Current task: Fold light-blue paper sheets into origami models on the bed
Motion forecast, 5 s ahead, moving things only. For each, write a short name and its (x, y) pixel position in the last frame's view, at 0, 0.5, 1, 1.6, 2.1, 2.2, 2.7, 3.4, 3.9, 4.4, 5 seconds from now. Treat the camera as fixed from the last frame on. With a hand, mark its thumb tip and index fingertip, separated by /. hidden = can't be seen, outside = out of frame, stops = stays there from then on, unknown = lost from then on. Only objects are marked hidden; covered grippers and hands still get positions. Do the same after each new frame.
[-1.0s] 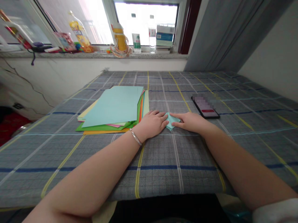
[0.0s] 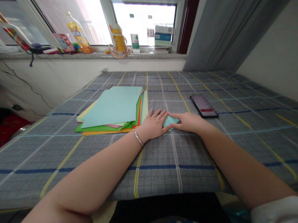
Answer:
light-blue origami paper boat: (171, 121) (170, 121) (169, 119) (170, 121) (171, 121) (171, 121) (171, 122) (173, 122) (171, 121) (171, 122) (170, 115)
left hand: (172, 126)/(169, 113) (171, 126)/(167, 115) (171, 124)/(164, 114) (168, 121)/(171, 115) (165, 118)/(169, 113) (165, 120)/(169, 113) (162, 123)/(168, 119) (171, 125)/(168, 114) (172, 127)/(164, 121) (171, 129)/(162, 125) (167, 119)/(165, 110)
right hand: (170, 125)/(168, 114) (170, 125)/(171, 118) (172, 118)/(173, 114) (171, 124)/(169, 113) (175, 120)/(171, 115) (177, 119)/(172, 115) (180, 123)/(172, 121) (169, 130)/(168, 115) (170, 131)/(173, 122) (172, 133)/(176, 122) (171, 127)/(173, 113)

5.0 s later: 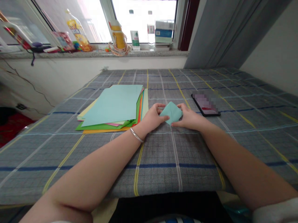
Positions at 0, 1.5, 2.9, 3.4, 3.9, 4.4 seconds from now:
light-blue origami paper boat: (171, 113) (168, 110) (169, 107) (170, 114) stops
left hand: (168, 118)/(166, 108) (164, 104)/(166, 108) (161, 104)/(163, 103) (162, 106)/(163, 107) (157, 111)/(162, 110) (156, 109)/(158, 109)
right hand: (172, 125)/(174, 111) (175, 107)/(173, 108) (175, 107)/(175, 109) (176, 106)/(178, 108) (183, 110)/(177, 111) (182, 108)/(183, 107)

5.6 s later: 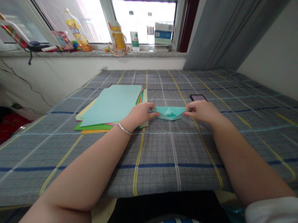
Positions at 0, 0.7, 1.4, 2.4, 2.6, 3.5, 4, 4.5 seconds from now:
left hand: (159, 114)/(154, 112) (163, 114)/(163, 113) (165, 116)/(165, 115) (159, 112)/(158, 112) (157, 111)/(156, 112) (154, 108)/(152, 111) (153, 112)/(151, 114) (154, 110)/(155, 110)
right hand: (183, 114)/(187, 114) (176, 115)/(177, 113) (174, 118)/(174, 117) (179, 110)/(182, 113) (180, 113)/(181, 114) (180, 111)/(186, 116) (178, 111)/(184, 117) (170, 116)/(173, 115)

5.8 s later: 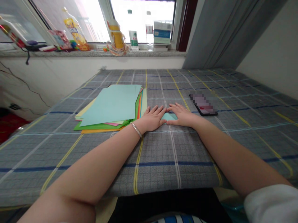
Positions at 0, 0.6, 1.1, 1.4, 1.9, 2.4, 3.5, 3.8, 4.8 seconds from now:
light-blue origami paper boat: (169, 117) (170, 117) (175, 118) (172, 102) (170, 100) (171, 101) (165, 109) (165, 112) (169, 111)
left hand: (166, 121)/(166, 109) (166, 116)/(165, 107) (165, 118)/(164, 117) (164, 110)/(161, 111) (167, 108)/(163, 106) (167, 106)/(170, 111) (164, 107)/(162, 99) (163, 116)/(160, 113) (165, 119)/(164, 120)
right hand: (166, 124)/(166, 111) (171, 111)/(167, 109) (179, 105)/(177, 110) (180, 107)/(176, 104) (174, 110)/(174, 109) (180, 105)/(178, 112) (170, 117)/(170, 114) (174, 119)/(174, 111) (174, 115)/(177, 115)

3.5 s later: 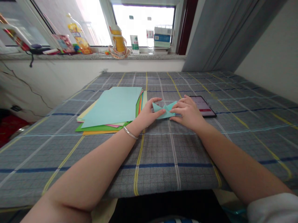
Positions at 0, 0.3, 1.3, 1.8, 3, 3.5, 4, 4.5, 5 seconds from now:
left hand: (165, 109)/(162, 101) (163, 118)/(161, 115) (166, 121)/(164, 122) (167, 124)/(162, 102) (162, 114)/(157, 116) (153, 107)/(151, 110) (164, 116)/(164, 113) (160, 108)/(154, 112) (152, 108)/(155, 108)
right hand: (170, 119)/(170, 116) (174, 121)/(174, 113) (174, 117)/(177, 117) (174, 118)/(176, 118) (170, 114)/(170, 115) (177, 109)/(175, 110) (172, 113)/(171, 112) (180, 107)/(179, 107) (188, 107)/(180, 105)

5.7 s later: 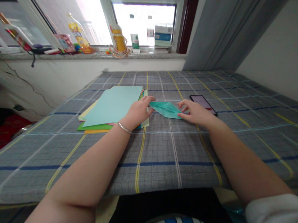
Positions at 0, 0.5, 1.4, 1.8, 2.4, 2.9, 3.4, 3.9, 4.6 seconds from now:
light-blue origami paper boat: (166, 110) (166, 110) (166, 111) (167, 112) (166, 109) (165, 109) (184, 88) (185, 91) (184, 88)
left hand: (153, 109)/(155, 101) (155, 112)/(159, 109) (158, 117)/(160, 115) (157, 114)/(158, 114) (156, 112)/(160, 110) (148, 107)/(151, 104) (150, 108)/(151, 106) (151, 111)/(151, 109) (140, 109)/(137, 101)
right hand: (180, 114)/(179, 109) (179, 114)/(176, 112) (175, 115)/(170, 114) (176, 112)/(172, 116) (176, 112)/(170, 112) (166, 123)/(172, 119) (189, 98)/(190, 98) (190, 95)/(191, 95) (180, 100)/(182, 97)

